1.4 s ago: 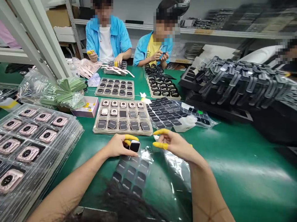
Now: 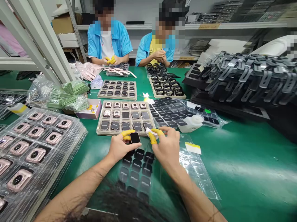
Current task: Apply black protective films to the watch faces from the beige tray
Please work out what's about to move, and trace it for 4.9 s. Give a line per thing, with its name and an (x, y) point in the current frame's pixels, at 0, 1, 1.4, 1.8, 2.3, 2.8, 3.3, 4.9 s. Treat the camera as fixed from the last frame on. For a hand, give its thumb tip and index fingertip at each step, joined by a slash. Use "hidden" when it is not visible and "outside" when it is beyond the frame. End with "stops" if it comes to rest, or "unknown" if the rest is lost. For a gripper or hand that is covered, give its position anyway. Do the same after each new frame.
rose-gold smartwatch body: (135, 138) (139, 148) (141, 151) (141, 151) (142, 151) (138, 144) stops
clear sheet of black films: (136, 171) (151, 171) (156, 178) (156, 175) (148, 171) (144, 167) (141, 172) (141, 172)
small white wiping cloth: (150, 131) hidden hidden hidden hidden (153, 141) stops
black protective film: hidden hidden hidden hidden (151, 138) (151, 138) (141, 145) (140, 144)
left hand: (140, 144)/(135, 132) (142, 156)/(141, 141) (144, 162)/(145, 145) (145, 162)/(144, 145) (145, 163)/(144, 145) (144, 153)/(140, 138) (143, 153)/(140, 139) (146, 158)/(140, 141)
right hand: (151, 135)/(148, 131) (146, 137)/(144, 135) (151, 144)/(143, 141) (152, 143)/(145, 141) (153, 142)/(147, 137) (153, 135)/(154, 135) (140, 140)/(144, 140) (139, 147)/(142, 139)

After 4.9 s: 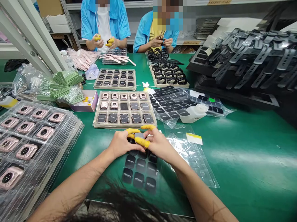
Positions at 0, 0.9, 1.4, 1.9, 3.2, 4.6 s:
rose-gold smartwatch body: (139, 138) (135, 139) (123, 105) hidden (123, 106) (123, 106)
rose-gold smartwatch body: (114, 105) (114, 105) (114, 105) (112, 105) (136, 150) (136, 137)
clear sheet of black films: (141, 166) (141, 166) (137, 160) (136, 161) (129, 169) (136, 165)
small white wiping cloth: (153, 134) (153, 134) (153, 134) (153, 134) (153, 134) (141, 129)
black protective film: (139, 137) (136, 139) (123, 104) hidden (123, 106) (123, 106)
left hand: (145, 151)/(139, 133) (143, 149)/(139, 135) (137, 141)/(140, 130) (137, 140)/(138, 128) (137, 164)/(142, 149) (140, 145)/(138, 133)
right hand: (137, 140)/(141, 132) (134, 138)/(136, 130) (121, 104)/(120, 102) (111, 108)/(113, 106) (151, 143)/(153, 137) (144, 131)/(141, 131)

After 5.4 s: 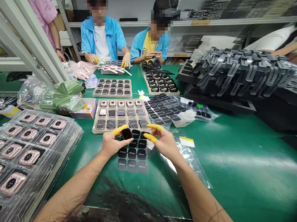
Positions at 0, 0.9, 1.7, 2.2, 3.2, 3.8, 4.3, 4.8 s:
rose-gold smartwatch body: (127, 134) (135, 142) (135, 144) (136, 145) (114, 113) hidden hidden (112, 113)
rose-gold smartwatch body: (103, 112) (103, 112) (103, 112) (103, 112) (103, 112) (102, 113) (100, 112) (132, 134)
clear sheet of black films: (133, 152) (134, 170) (134, 170) (134, 170) (119, 171) (123, 171) (127, 173) (132, 169)
black protective film: (144, 135) (141, 140) (136, 143) (137, 144) (114, 113) hidden hidden (112, 113)
left hand: (131, 138)/(126, 128) (139, 149)/(137, 134) (138, 151)/(138, 137) (138, 153)/(138, 141) (138, 151)/(139, 137) (137, 149)/(135, 143) (137, 149)/(134, 142) (137, 149)/(136, 134)
right hand: (144, 134)/(145, 127) (144, 136)/(144, 132) (135, 141)/(139, 139) (133, 143)/(138, 135) (116, 111)/(114, 110) (104, 115)/(105, 112) (102, 111)/(102, 113) (133, 131)/(130, 131)

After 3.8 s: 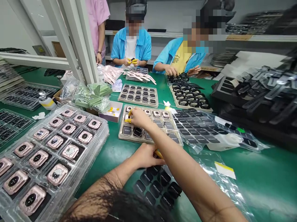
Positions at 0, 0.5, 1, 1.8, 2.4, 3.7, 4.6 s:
rose-gold smartwatch body: (128, 117) (128, 116) (166, 148) (165, 157) (166, 157) (165, 157) (164, 152)
small white wiping cloth: (194, 164) (194, 164) (194, 164) (194, 164) (194, 164) (171, 155) (187, 149)
left hand: (167, 165)/(164, 157) (168, 165)/(163, 156) (170, 165)/(166, 147) (171, 170)/(167, 151) (170, 170)/(166, 152) (168, 167)/(163, 153) (168, 160)/(161, 146)
right hand: (130, 120)/(130, 117) (129, 116)/(128, 117) (167, 145)/(162, 143) (175, 159)/(168, 155) (194, 153)/(195, 152) (169, 156)/(166, 155) (181, 146)/(180, 144)

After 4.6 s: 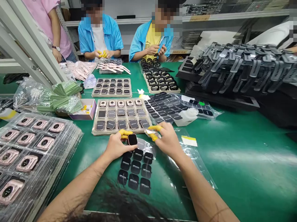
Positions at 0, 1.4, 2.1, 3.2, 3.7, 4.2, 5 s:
rose-gold smartwatch body: (132, 139) (134, 141) (134, 142) (134, 142) (136, 144) (130, 119) (101, 115)
small white wiping cloth: (150, 132) (160, 138) stops
black protective film: hidden (136, 141) (135, 142) (134, 141) (136, 143) (130, 119) (101, 115)
left hand: (137, 146)/(132, 135) (138, 149)/(134, 137) (137, 149)/(135, 137) (138, 149)/(135, 137) (139, 153)/(136, 141) (135, 147)/(138, 140) unknown
right hand: (148, 130)/(148, 129) (137, 138)/(139, 138) (135, 139)/(138, 139) (135, 140)/(139, 136) (134, 140)/(136, 132) (125, 118)/(127, 114) (105, 106)/(105, 103)

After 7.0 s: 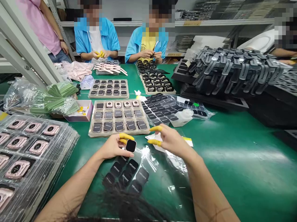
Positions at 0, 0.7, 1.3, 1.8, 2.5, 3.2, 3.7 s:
rose-gold smartwatch body: (131, 146) (126, 145) (130, 143) (131, 142) (134, 148) (136, 150) (138, 153)
clear sheet of black films: (127, 175) (130, 171) (130, 171) (130, 171) (137, 166) (140, 162) (145, 164)
small white wiping cloth: (155, 139) (129, 140) (134, 146) (142, 133) hidden hidden hidden
left hand: (134, 157)/(133, 141) (135, 153)/(131, 144) (134, 152)/(132, 139) (135, 150)/(131, 138) (137, 154)/(135, 143) (138, 155)/(138, 144) (139, 161)/(139, 147)
right hand: (148, 142)/(148, 135) (134, 146)/(130, 147) (134, 143)/(132, 144) (141, 134)/(140, 135) (142, 141)/(135, 134) (144, 137)/(140, 137) (148, 141)/(140, 139)

